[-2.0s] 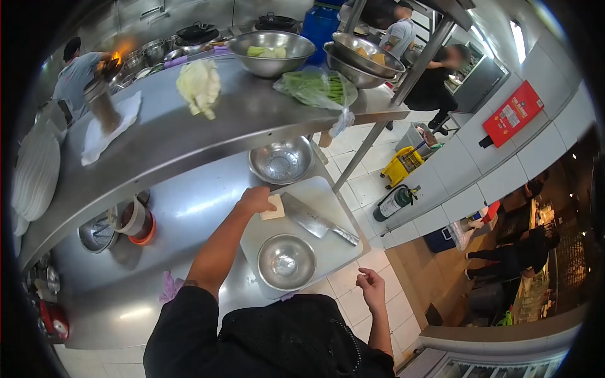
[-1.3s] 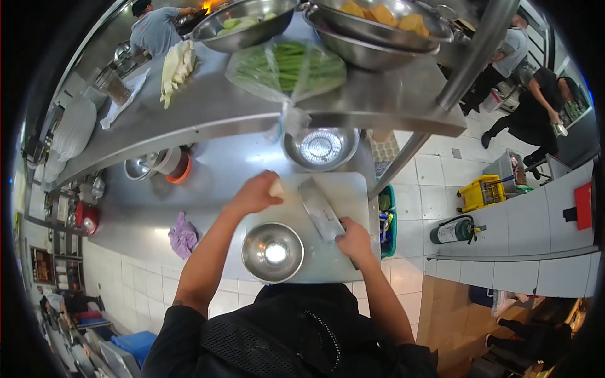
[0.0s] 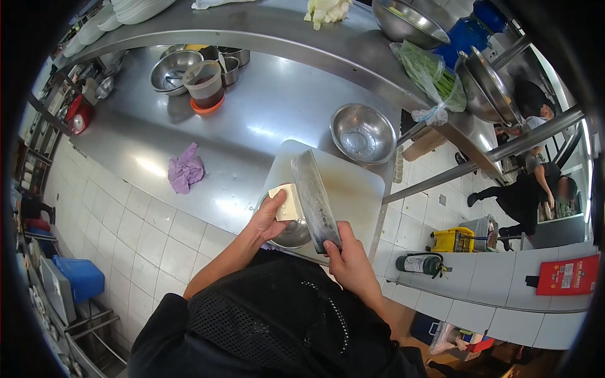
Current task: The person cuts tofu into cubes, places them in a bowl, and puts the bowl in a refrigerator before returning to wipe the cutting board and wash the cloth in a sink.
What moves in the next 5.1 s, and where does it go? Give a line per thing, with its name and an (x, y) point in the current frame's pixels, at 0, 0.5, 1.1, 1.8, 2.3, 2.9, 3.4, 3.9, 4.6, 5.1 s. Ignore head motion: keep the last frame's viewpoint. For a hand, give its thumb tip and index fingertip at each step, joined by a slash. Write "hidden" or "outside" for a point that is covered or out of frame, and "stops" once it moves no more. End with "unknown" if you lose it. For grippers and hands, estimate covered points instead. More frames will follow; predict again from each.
white tofu block: (285, 202) (290, 202) (293, 204) (297, 207) (287, 201) (285, 200) (288, 198) (286, 213) (290, 211) (293, 214)
steel cleaver: (316, 201) (312, 201) (302, 201) (298, 206) (320, 194) (335, 208) (344, 206) (332, 212) (316, 216) (316, 215)
right hand: (326, 245)/(330, 232) (323, 244)/(329, 231) (312, 241)/(318, 230) (308, 239)/(310, 230) (333, 233)/(334, 219) (341, 247)/(341, 235) (347, 246)/(350, 231) (351, 250)/(352, 239) (333, 257)/(338, 251) (332, 257)/(339, 250)

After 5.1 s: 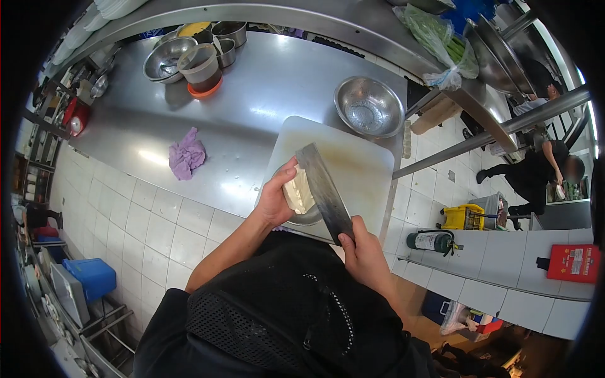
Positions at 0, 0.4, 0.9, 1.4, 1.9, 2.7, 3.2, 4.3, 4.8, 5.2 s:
steel cleaver: (324, 192) (317, 189) (313, 190) (331, 188) (330, 190) (321, 186) (316, 184) (316, 182) (338, 181) (325, 194)
left hand: (293, 167)/(313, 153) (293, 166)/(315, 153) (289, 172)/(315, 162) (279, 168)/(312, 156) (282, 169)/(315, 156) (289, 177)/(320, 155) (290, 175)/(320, 155) (277, 171)/(303, 160) (271, 166)/(306, 153) (278, 168)/(310, 158)
right hand: (342, 236)/(350, 228) (332, 233)/(340, 225) (329, 233)/(335, 223) (346, 237)/(354, 230) (348, 239)/(354, 233) (339, 235)/(346, 226) (333, 232)/(339, 224) (330, 224)/(335, 218) (349, 233)/(355, 226) (344, 244)/(348, 235)

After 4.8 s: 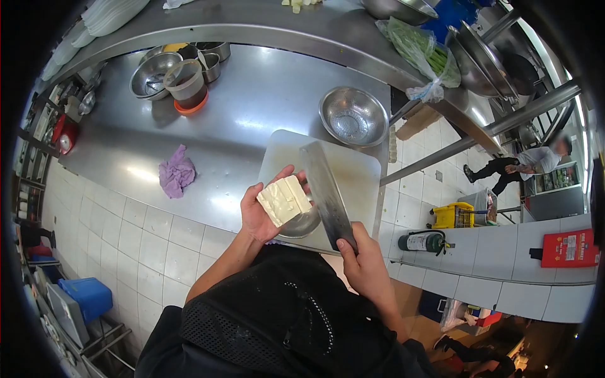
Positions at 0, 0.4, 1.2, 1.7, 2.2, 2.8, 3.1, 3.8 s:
white tofu block: (284, 200) (284, 205) (288, 209) (291, 211) (301, 209) (298, 205) (299, 205) (292, 201)
steel cleaver: (326, 195) (313, 211) (296, 213) (299, 207) (296, 204) (306, 201) (320, 202) (322, 196)
right hand: (340, 243)/(345, 237) (335, 255)/(338, 245) (325, 255)/(329, 244) (324, 250)/(329, 241) (318, 243)/(324, 236) (316, 239)/(321, 225) (316, 237)/(320, 221) (324, 238)/(326, 227)

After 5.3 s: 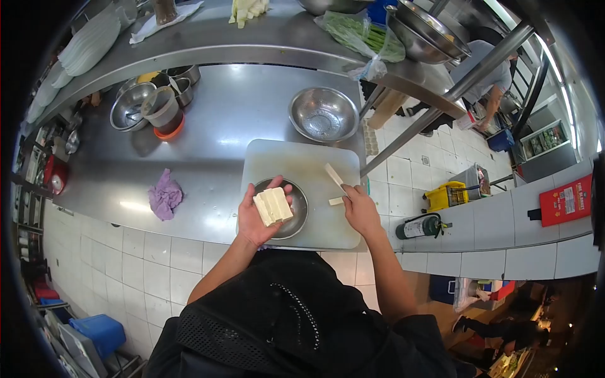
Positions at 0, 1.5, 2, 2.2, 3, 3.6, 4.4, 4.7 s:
white tofu block: (272, 206) (269, 198) (269, 194) (269, 194) (272, 198) (273, 195) (264, 215) (271, 213)
steel cleaver: (338, 180) (311, 169) (311, 169) (311, 169) (311, 169) (311, 169) (320, 171) (320, 174)
small tofu strip: (334, 175) (313, 173) hidden hidden hidden hidden hidden hidden
small tofu strip: (336, 201) (336, 201) (336, 201) (336, 201) (313, 189) hidden hidden hidden
left hand: (252, 183)/(281, 176) (245, 184)/(264, 176) (244, 182)/(270, 172) (247, 181)/(268, 167) (252, 185)/(272, 169) (259, 182)/(276, 166) (249, 190)/(286, 185) (255, 187)/(286, 191)
right hand: (346, 199)/(344, 187) (317, 178)/(317, 173) (269, 214)/(264, 201) (281, 206)/(279, 194) (315, 201)/(319, 185) (279, 205)/(278, 193) (359, 199)/(351, 183) (350, 197)/(349, 182)

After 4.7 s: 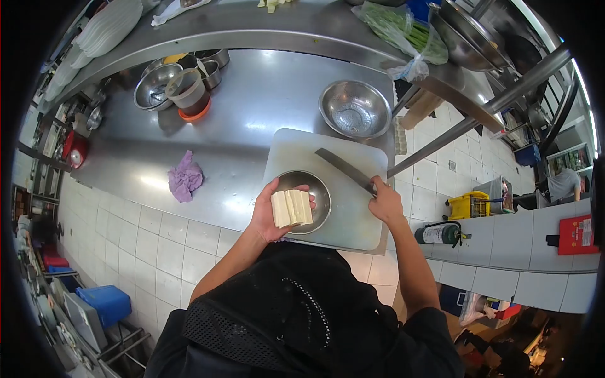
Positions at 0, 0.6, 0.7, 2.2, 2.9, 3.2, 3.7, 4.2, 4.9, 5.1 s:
steel cleaver: (347, 171) (319, 197) (317, 197) (307, 201) (306, 205) (306, 204) (305, 201) (305, 196) (301, 190) (306, 182)
left hand: (278, 179)/(310, 186) (279, 171)/(319, 188) (283, 171)/(321, 187) (294, 175)/(326, 187) (296, 176)/(328, 189) (297, 176)/(328, 189) (287, 170)/(327, 185) (278, 174)/(323, 184) (281, 181)/(316, 188) (277, 181)/(315, 191)
right hand: (375, 198)/(375, 182) (361, 209)/(369, 209) (358, 210)/(368, 211) (352, 213)/(361, 211) (350, 216)/(357, 212) (347, 215)/(354, 210) (344, 210)/(351, 208) (339, 207)/(347, 207) (334, 201)/(343, 205) (339, 197)/(351, 201)

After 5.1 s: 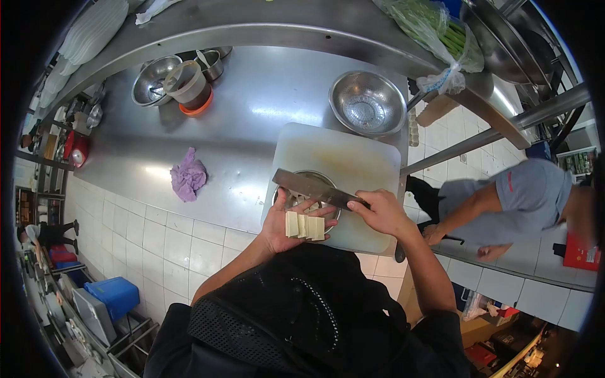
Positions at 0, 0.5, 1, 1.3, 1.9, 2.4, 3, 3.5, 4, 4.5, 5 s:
white tofu block: (304, 226) (304, 216) (306, 217) (307, 214) (308, 216) (306, 214) (304, 201) (305, 197) (313, 206) (316, 204) (320, 207)
steel cleaver: (315, 190) (310, 212) (309, 214) (309, 211) (307, 212) (304, 210) (302, 198) (303, 195) (314, 208) (328, 210) (328, 215)
left hand: (284, 186)/(324, 196) (277, 180)/(322, 185) (281, 177)/(327, 185) (283, 178)/(326, 185) (284, 179)/(326, 184) (281, 177)/(325, 178) (283, 163)/(320, 166) (283, 157)/(322, 161) (278, 161)/(308, 160) (306, 223)/(313, 197) (324, 219)/(325, 185)
right hand: (350, 206)/(362, 209) (354, 224)/(366, 223) (352, 222)/(365, 222) (352, 221)/(365, 222) (347, 222)/(358, 222) (342, 220)/(350, 217) (338, 208)/(347, 207) (338, 203)/(350, 203) (351, 216)/(364, 217) (359, 224)/(357, 213) (360, 226)/(355, 213)

